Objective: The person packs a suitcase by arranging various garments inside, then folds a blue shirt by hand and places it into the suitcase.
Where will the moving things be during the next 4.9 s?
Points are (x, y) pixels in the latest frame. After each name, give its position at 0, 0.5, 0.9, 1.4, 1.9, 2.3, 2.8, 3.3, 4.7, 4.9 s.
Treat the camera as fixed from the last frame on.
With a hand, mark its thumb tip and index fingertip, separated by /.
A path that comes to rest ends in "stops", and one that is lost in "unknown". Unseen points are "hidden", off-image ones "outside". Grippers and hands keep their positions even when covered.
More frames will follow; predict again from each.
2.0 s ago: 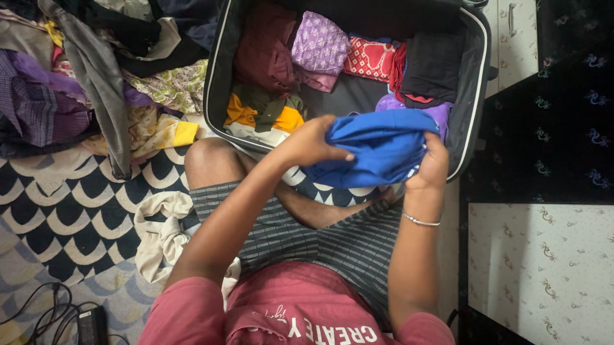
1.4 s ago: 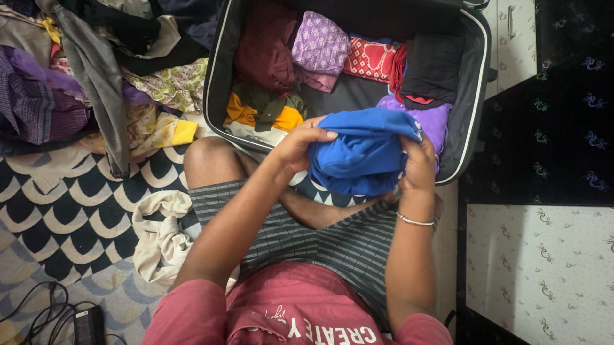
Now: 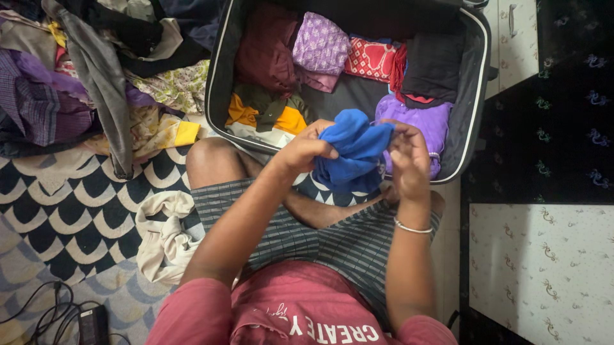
blue T-shirt with white lettering: (352, 149) (361, 147) (359, 146) (358, 118) (388, 114) (398, 119) (375, 119) (338, 139) (373, 130) (375, 144)
left hand: (331, 155)/(345, 145) (335, 150)/(348, 137) (345, 153)/(360, 125) (343, 103)/(344, 88) (322, 93)/(311, 90) (355, 122)/(347, 116) (315, 118)/(322, 90) (334, 140)/(348, 118) (354, 167)/(354, 154) (360, 193)/(361, 182)
right hand: (385, 150)/(391, 130) (430, 132)/(425, 136) (419, 127)/(413, 126) (398, 137)/(394, 131) (470, 119)/(457, 101) (468, 135)/(442, 107) (473, 135)/(462, 124) (362, 148)/(356, 142) (380, 128)/(378, 123) (354, 140)/(355, 131)

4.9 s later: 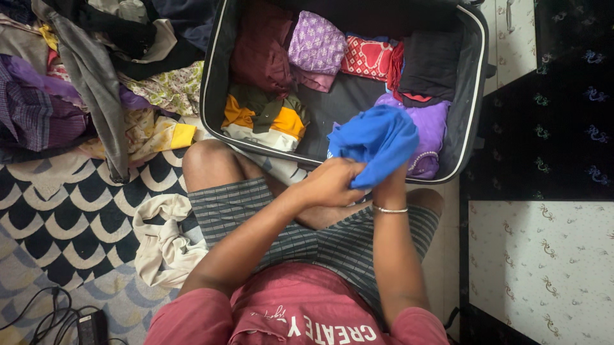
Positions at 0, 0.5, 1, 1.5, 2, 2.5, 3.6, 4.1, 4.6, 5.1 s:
blue T-shirt with white lettering: (375, 143) (379, 142) (352, 136) (362, 122) (431, 84) (417, 97) (375, 86) (369, 60) (368, 15) (314, 117)
left hand: (361, 192)/(362, 181) (350, 191)/(349, 182) (340, 141)/(341, 132) (309, 94)/(288, 92) (354, 113)/(338, 53) (321, 96)/(324, 77) (250, 26)/(243, 19) (232, 4)/outside outside (236, 138)/(242, 138)
right hand: (354, 138)/(354, 130) (363, 134)/(360, 124) (377, 129)/(363, 119) (450, 104)/(471, 86) outside outside (543, 40)/(560, 38) (475, 47)/(481, 38) (539, 29)/(557, 21) (389, 161)/(392, 154)

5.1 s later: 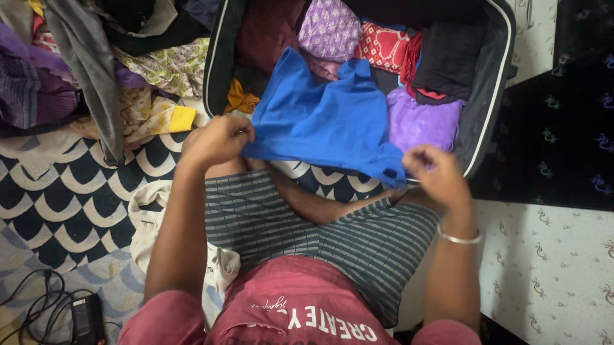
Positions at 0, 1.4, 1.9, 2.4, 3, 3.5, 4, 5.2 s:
blue T-shirt with white lettering: (326, 120) (325, 114) (323, 115) (325, 111) (361, 47) (330, 105) (322, 123) (313, 128)
left hand: (243, 137)/(249, 138) (258, 97)/(260, 92) (264, 113)/(248, 98) (261, 114)/(256, 110) outside (264, 108)/(262, 102) (273, 98)/(262, 92) (256, 86)/(260, 87)
right hand: (400, 170)/(403, 163) (387, 123)/(384, 114) (385, 114)/(398, 115) (382, 124)/(381, 121) (489, 14)/(502, 0) (401, 140)/(402, 129) (387, 123)/(392, 117) (380, 152)/(376, 151)

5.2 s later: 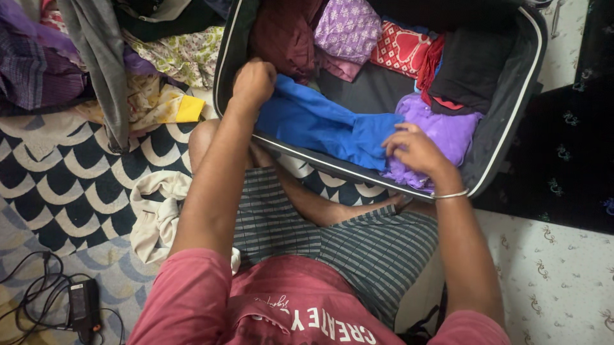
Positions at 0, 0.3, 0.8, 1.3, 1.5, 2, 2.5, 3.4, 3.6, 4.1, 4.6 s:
blue T-shirt with white lettering: (326, 126) (326, 126) (320, 125) (325, 126) (324, 126) (323, 123) (333, 112) (332, 114) stops
left hand: (268, 76)/(272, 78) (275, 69)/(271, 63) (272, 70)/(273, 67) (285, 96)/(263, 87) (278, 100)/(266, 89) (278, 83)/(274, 77) (279, 75)/(273, 65) (283, 86)/(282, 83) (284, 85)/(276, 85) (284, 95)/(277, 83) (293, 86)/(286, 81)
right hand: (395, 154)/(391, 153) (384, 136)/(387, 122) (382, 137)/(386, 131) (388, 130)/(393, 115) (378, 134)/(387, 109) (377, 139)/(384, 125) (392, 117)/(406, 103) (384, 142)/(384, 136) (378, 141)/(384, 136) (385, 129)/(390, 127) (387, 126)/(393, 126)

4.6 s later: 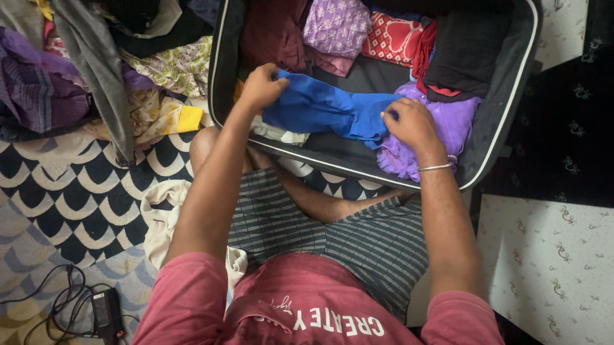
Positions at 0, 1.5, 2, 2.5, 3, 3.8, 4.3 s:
blue T-shirt with white lettering: (330, 109) (363, 113) (358, 112) (358, 110) (361, 107) stops
left hand: (284, 82)/(278, 78) (327, 119)/(325, 116) (327, 121)/(327, 120) (326, 128)/(322, 127) (353, 142)/(356, 114) (359, 152)/(368, 123) (372, 132)/(372, 124)
right hand: (382, 115)/(389, 113) (385, 112)/(406, 90) (332, 91)/(341, 77) (333, 75)/(339, 75) (388, 108)/(397, 93) (383, 134)/(379, 123) (405, 110)/(404, 106)

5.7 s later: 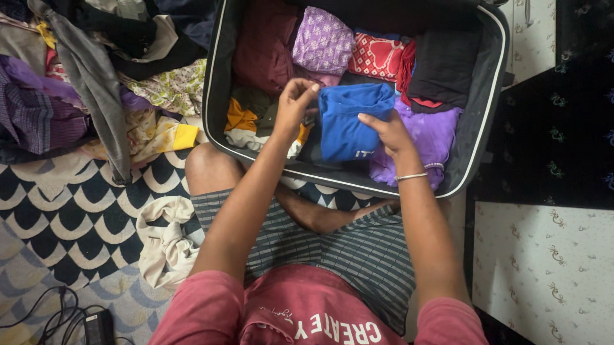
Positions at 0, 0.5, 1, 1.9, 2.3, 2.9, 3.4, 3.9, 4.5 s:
blue T-shirt with white lettering: (353, 121) (350, 123) (349, 126) (348, 134) (362, 122) (344, 114) (342, 138) (342, 132) (402, 111)
left hand: (313, 87)/(309, 86) (330, 102)/(326, 98) (320, 90)/(315, 93) (336, 110)/(333, 106) (323, 90)/(316, 87) (336, 111)/(331, 88) (343, 134)/(346, 111) (341, 124)/(346, 121) (339, 126)/(334, 113)
right hand: (362, 118)/(363, 102) (356, 122)/(357, 107) (355, 125)/(354, 112) (346, 140)/(347, 126) (374, 112)/(372, 100) (351, 128)/(377, 86) (346, 140)/(351, 122) (350, 130)/(356, 112) (411, 119)/(410, 97)

